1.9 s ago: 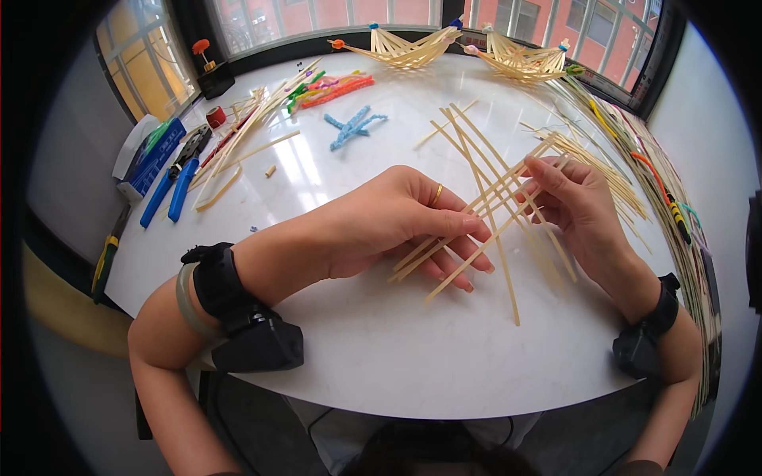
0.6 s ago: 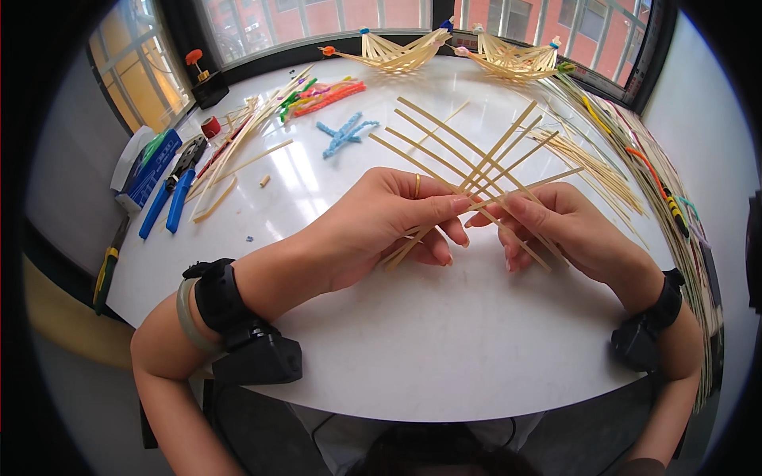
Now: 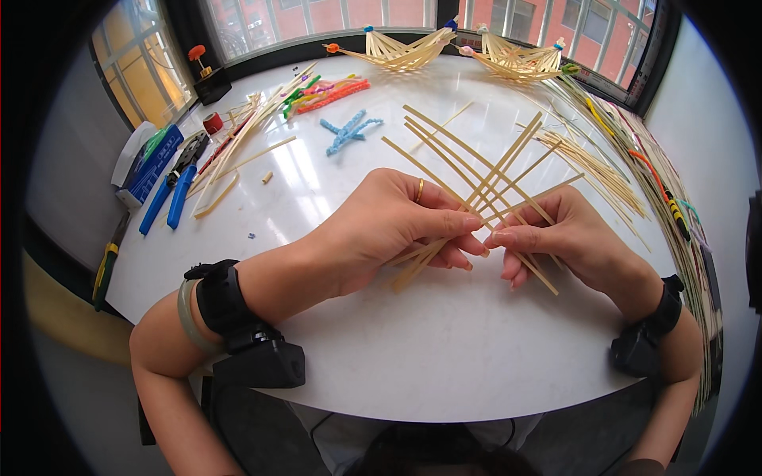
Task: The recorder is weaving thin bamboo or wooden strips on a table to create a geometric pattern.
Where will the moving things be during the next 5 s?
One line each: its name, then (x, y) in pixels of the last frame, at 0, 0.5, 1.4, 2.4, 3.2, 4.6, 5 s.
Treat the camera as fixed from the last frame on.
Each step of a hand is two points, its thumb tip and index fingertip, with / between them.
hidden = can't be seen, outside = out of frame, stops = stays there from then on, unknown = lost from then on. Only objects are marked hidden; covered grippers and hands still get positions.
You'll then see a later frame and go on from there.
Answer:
woven bamboo strip lattice: (486, 202) (503, 226) (489, 245) (490, 244) (488, 240) stops
left hand: (476, 217)/(475, 227) (465, 261)/(415, 281) (424, 252)/(480, 258) (430, 257)/(485, 258) (421, 254)/(478, 278) (419, 247)/(478, 271) (420, 250)/(478, 264)
right hand: (499, 227)/(490, 247) (527, 249)/(536, 256) (539, 277)/(504, 271) (548, 279)/(500, 289) (518, 281)/(492, 199) (496, 283)/(479, 179) (498, 282)/(481, 184)

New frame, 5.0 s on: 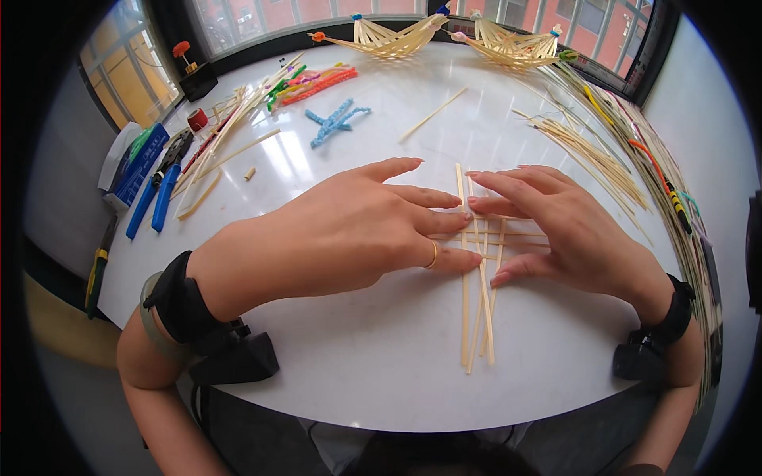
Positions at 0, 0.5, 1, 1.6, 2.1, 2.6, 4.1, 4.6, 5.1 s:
left hand: (411, 246)/(473, 260) (425, 258)/(490, 252) (378, 246)/(474, 270) (377, 244)/(474, 277) unknown
right hand: (495, 279)/(476, 175) (494, 278)/(480, 179) (503, 286)/(479, 207) (512, 287)/(501, 186) (483, 318)/(487, 190) (503, 308)/(520, 182) (494, 305)/(495, 205) (493, 302)/(500, 181) (499, 312)/(499, 185)

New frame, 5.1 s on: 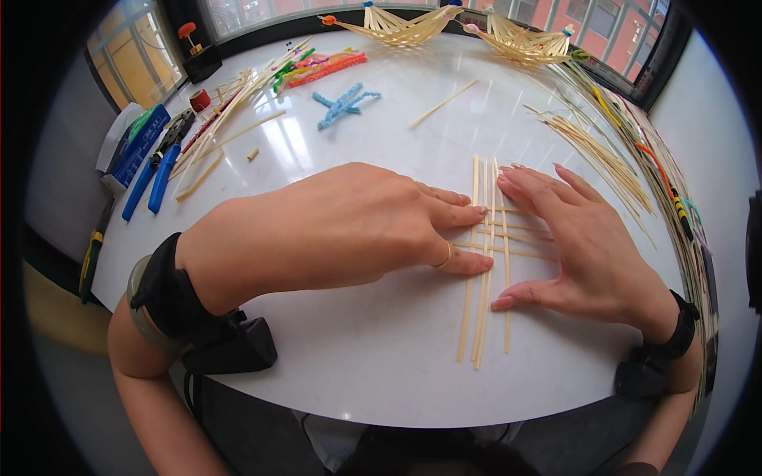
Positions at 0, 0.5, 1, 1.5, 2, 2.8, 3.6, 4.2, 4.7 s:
woven bamboo strip lattice: (491, 233) (490, 232) (495, 234) (483, 232) (486, 225) (489, 225) (482, 224) (476, 222) (463, 217)
left hand: (384, 229)/(487, 264) (382, 230)/(483, 264) (384, 234)/(481, 265) (379, 230)/(464, 263) (387, 219)/(470, 253) (461, 266)/(474, 216) (457, 271)/(490, 219) (458, 271)/(484, 217) (388, 168)/(448, 145)
right hand: (504, 306)/(510, 177) (484, 311)/(492, 165) (490, 296)/(499, 171) (470, 304)/(483, 175) (496, 268)/(498, 138) (496, 299)/(495, 174) (570, 105)/(560, 73) (507, 203)/(491, 136) (499, 300)/(470, 174)

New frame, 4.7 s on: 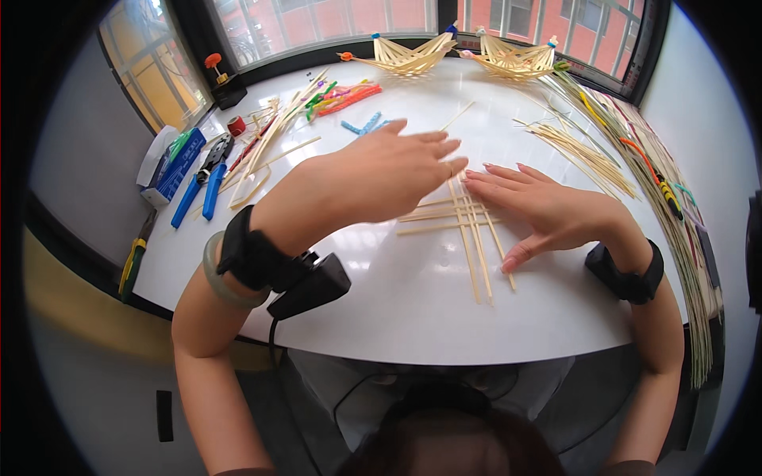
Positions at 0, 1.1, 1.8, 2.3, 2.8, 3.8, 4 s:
woven bamboo strip lattice: (469, 214) (477, 217) (481, 222) (478, 228) (474, 221) (471, 214) (474, 214)
left hand: (409, 180)/(453, 160) (466, 233)/(455, 188) (471, 246)/(455, 187) (471, 255)/(459, 207) (468, 231)/(467, 175) (434, 194)/(469, 175) (437, 196)/(471, 178)

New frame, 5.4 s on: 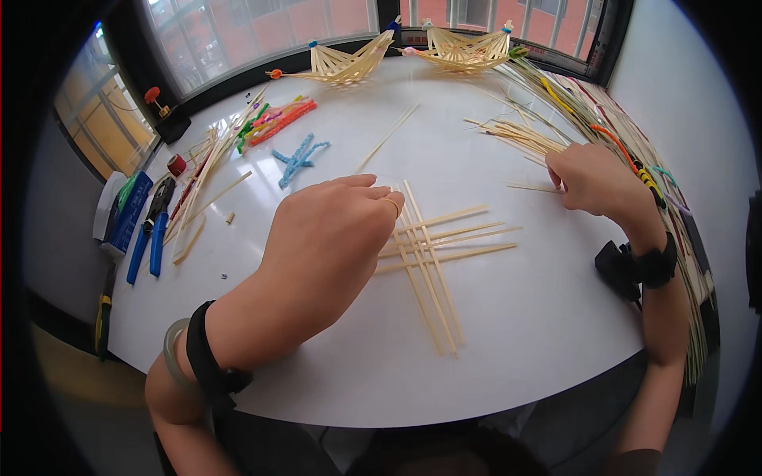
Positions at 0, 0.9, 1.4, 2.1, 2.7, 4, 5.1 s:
single thin bamboo strip: (560, 192) (557, 284) (547, 345) (581, 129) (465, 119) (451, 155) (448, 166)
left hand: (354, 219)/(392, 197) (363, 222)/(381, 208) (362, 220)/(379, 206) (374, 249)/(431, 242) (373, 268)/(433, 248) (358, 268)/(431, 251) (378, 266)/(428, 255)
right hand: (574, 192)/(568, 186) (569, 278)/(571, 274) (540, 382)/(546, 373) (601, 84)/(596, 84) (458, 67)/(459, 78) (442, 123)/(445, 127) (438, 150)/(440, 160)

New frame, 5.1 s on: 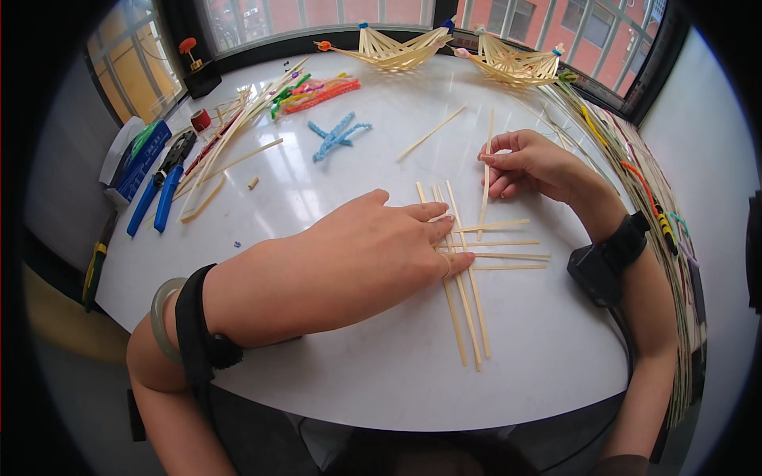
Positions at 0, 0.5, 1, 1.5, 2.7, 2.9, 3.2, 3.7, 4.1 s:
single thin bamboo strip: (487, 174) (488, 176) (476, 170) (481, 172) (490, 167) (486, 181) (486, 187) stops
left hand: (410, 259)/(460, 257) (411, 257)/(462, 257) (395, 260)/(460, 257) (390, 258)/(458, 258) (411, 258)/(464, 254) (410, 256)/(466, 252) (406, 254)/(471, 254) (387, 254)/(463, 270) (402, 256)/(474, 269)
right hand: (482, 156)/(480, 166) (482, 157)/(479, 166) (473, 184)/(478, 192) (479, 198)/(471, 195) (481, 180)/(491, 188) (479, 190)/(483, 193) (483, 191)/(479, 190) stops

